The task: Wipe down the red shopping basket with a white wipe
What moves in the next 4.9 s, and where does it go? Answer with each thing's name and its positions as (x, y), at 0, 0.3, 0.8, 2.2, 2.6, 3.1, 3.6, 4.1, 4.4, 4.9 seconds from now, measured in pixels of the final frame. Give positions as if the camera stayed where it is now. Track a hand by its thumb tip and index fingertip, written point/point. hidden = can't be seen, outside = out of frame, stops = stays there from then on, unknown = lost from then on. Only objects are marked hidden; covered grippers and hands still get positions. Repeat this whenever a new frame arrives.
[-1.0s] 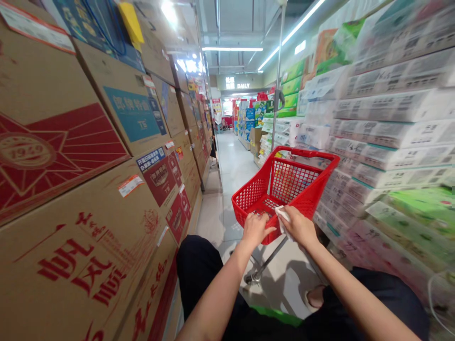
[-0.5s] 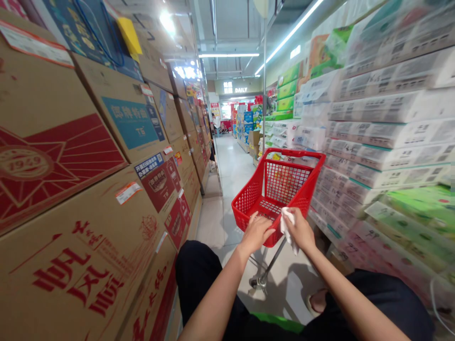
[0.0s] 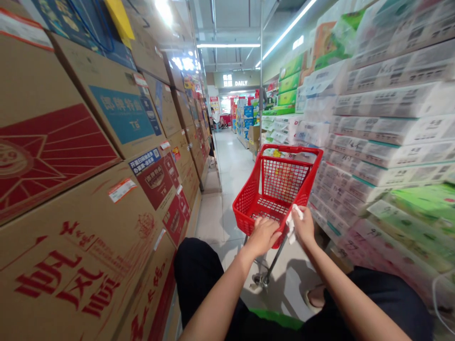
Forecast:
white wipe: (294, 220) (287, 235) (287, 230) (289, 212) (294, 229) (297, 230) (314, 228) (312, 226) (309, 229) (298, 229)
left hand: (280, 234)/(278, 234) (280, 235)/(280, 235) (280, 235)/(281, 235) (270, 234)/(257, 228) (283, 237)/(273, 230) (275, 233)/(264, 231) (290, 235)/(285, 230) (293, 230)/(289, 225) (292, 229)/(296, 224) (284, 230)/(295, 221)
right hand: (293, 211)/(296, 211) (289, 229)/(291, 223) (289, 227)/(290, 222) (287, 212)/(287, 211) (293, 230)/(292, 226) (294, 235)/(293, 227) (310, 231)/(312, 225) (312, 226)/(313, 223) (310, 226)/(313, 223) (302, 225)/(304, 222)

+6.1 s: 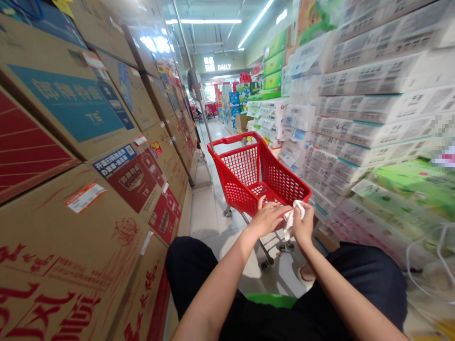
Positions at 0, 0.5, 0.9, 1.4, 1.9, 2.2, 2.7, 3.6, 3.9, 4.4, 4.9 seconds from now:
white wipe: (294, 215) (288, 219) (291, 214) (295, 212) (288, 215) (301, 206) (301, 207) (293, 211) (298, 211) (308, 212) (298, 211)
left hand: (282, 219)/(293, 208) (281, 218)/(290, 210) (283, 218)/(290, 210) (285, 220)/(292, 207) (272, 218)/(284, 205) (270, 220)/(282, 203) (271, 223)/(283, 205) (277, 224)/(288, 203) (283, 225)/(293, 204) (292, 229)/(302, 206) (287, 224)/(298, 205)
right hand: (298, 209)/(301, 205) (291, 213)/(294, 208) (296, 209)/(300, 205) (298, 209)/(299, 203) (289, 211)/(289, 206) (299, 205)/(299, 201) (299, 206)/(298, 202) (293, 217)/(291, 208) (298, 216)/(295, 209) (311, 217)/(311, 207) (301, 227)/(299, 208)

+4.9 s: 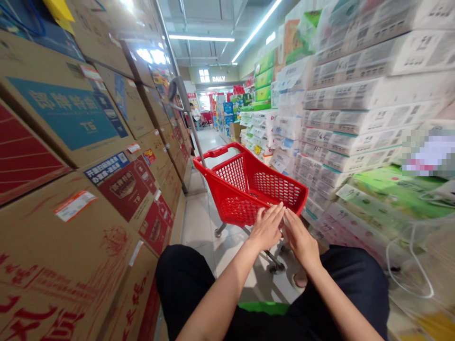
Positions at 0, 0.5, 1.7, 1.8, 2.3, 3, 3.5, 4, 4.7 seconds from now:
red shopping basket cart: (249, 188) (253, 188) (252, 192) (252, 193) (253, 192) (252, 193) (248, 194) (241, 192) (239, 194)
white wipe: (286, 214) (282, 209) (295, 215) (297, 214) (280, 208) (282, 211) (294, 211) (288, 200) (272, 201)
left hand: (277, 227)/(286, 208) (270, 220)/(281, 203) (268, 220)/(277, 201) (267, 220)/(277, 200) (271, 222)/(278, 200) (267, 219)/(276, 200) (271, 218)/(276, 197) (254, 212)/(258, 194) (257, 215)/(260, 196)
right hand: (289, 230)/(287, 211) (286, 226)/(282, 208) (303, 229)/(297, 212) (308, 230)/(301, 212) (290, 225)/(280, 207) (296, 229)/(285, 210) (299, 224)/(295, 204) (295, 215)/(288, 196) (282, 213)/(273, 196)

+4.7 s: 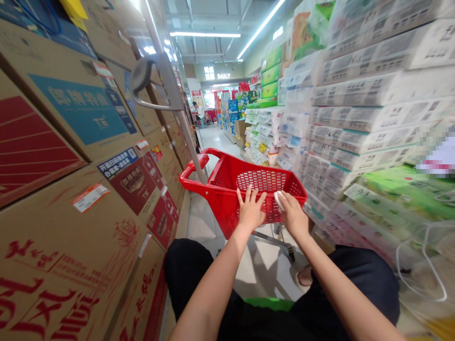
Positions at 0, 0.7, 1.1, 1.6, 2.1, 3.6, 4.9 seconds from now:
red shopping basket cart: (245, 191) (248, 191) (248, 191) (248, 191) (249, 191) (251, 191) (257, 193)
white wipe: (279, 199) (271, 198) (276, 200) (300, 203) (286, 202) (265, 198) (281, 198)
left hand: (263, 212)/(266, 193) (263, 211)/(267, 191) (262, 211)/(264, 191) (263, 212)/(265, 191) (264, 213)/(267, 191) (253, 208)/(257, 191) (241, 205)/(248, 185)
right hand: (288, 211)/(279, 193) (283, 212)/(271, 194) (286, 212)/(277, 194) (305, 217)/(299, 197) (299, 218)/(288, 198) (277, 211)/(264, 193) (292, 212)/(281, 193)

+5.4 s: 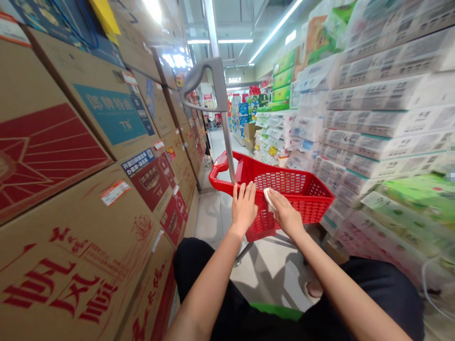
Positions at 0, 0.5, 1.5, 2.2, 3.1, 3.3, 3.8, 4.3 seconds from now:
red shopping basket cart: (269, 195) (273, 192) (277, 191) (278, 191) (279, 189) stops
white wipe: (268, 197) (265, 199) (255, 190) (258, 192) (269, 197) (260, 196) (270, 167) (272, 164)
left hand: (255, 204)/(257, 184) (260, 203)/(263, 184) (252, 191)/(245, 177) (254, 192)/(249, 185) (261, 192)/(260, 181) (258, 188)/(256, 186) (267, 192)/(262, 187) (268, 192)/(263, 187)
right hand: (279, 210)/(267, 192) (272, 205)/(263, 187) (265, 200)/(254, 182) (264, 206)/(256, 186) (274, 200)/(270, 182) (269, 205)/(262, 188) (283, 174)/(267, 165) (283, 176)/(269, 164)

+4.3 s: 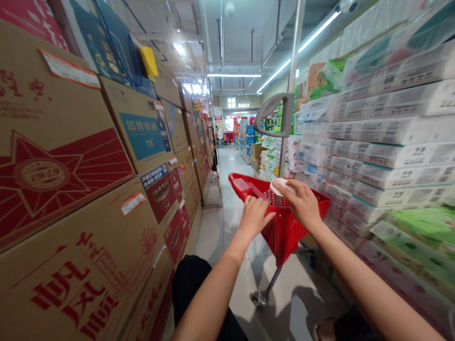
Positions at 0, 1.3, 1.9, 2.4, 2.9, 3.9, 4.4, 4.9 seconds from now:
red shopping basket cart: (282, 210) (273, 207) (278, 204) (286, 202) stops
white wipe: (278, 187) (289, 203) (290, 198) (298, 190) (310, 190) (306, 197) (298, 199) (293, 191)
left hand: (275, 214)/(269, 208) (283, 213)/(284, 191) (277, 202)/(276, 187) (280, 204)/(282, 189) (279, 208)/(282, 190) (283, 213)/(289, 191) (282, 213)/(290, 191) (275, 212)/(284, 193)
right hand: (288, 199)/(276, 187) (292, 209)/(286, 198) (294, 210)/(290, 195) (299, 198)/(295, 187) (312, 199)/(307, 188) (307, 199)/(301, 188) (304, 202)/(297, 190) (296, 202)/(290, 189)

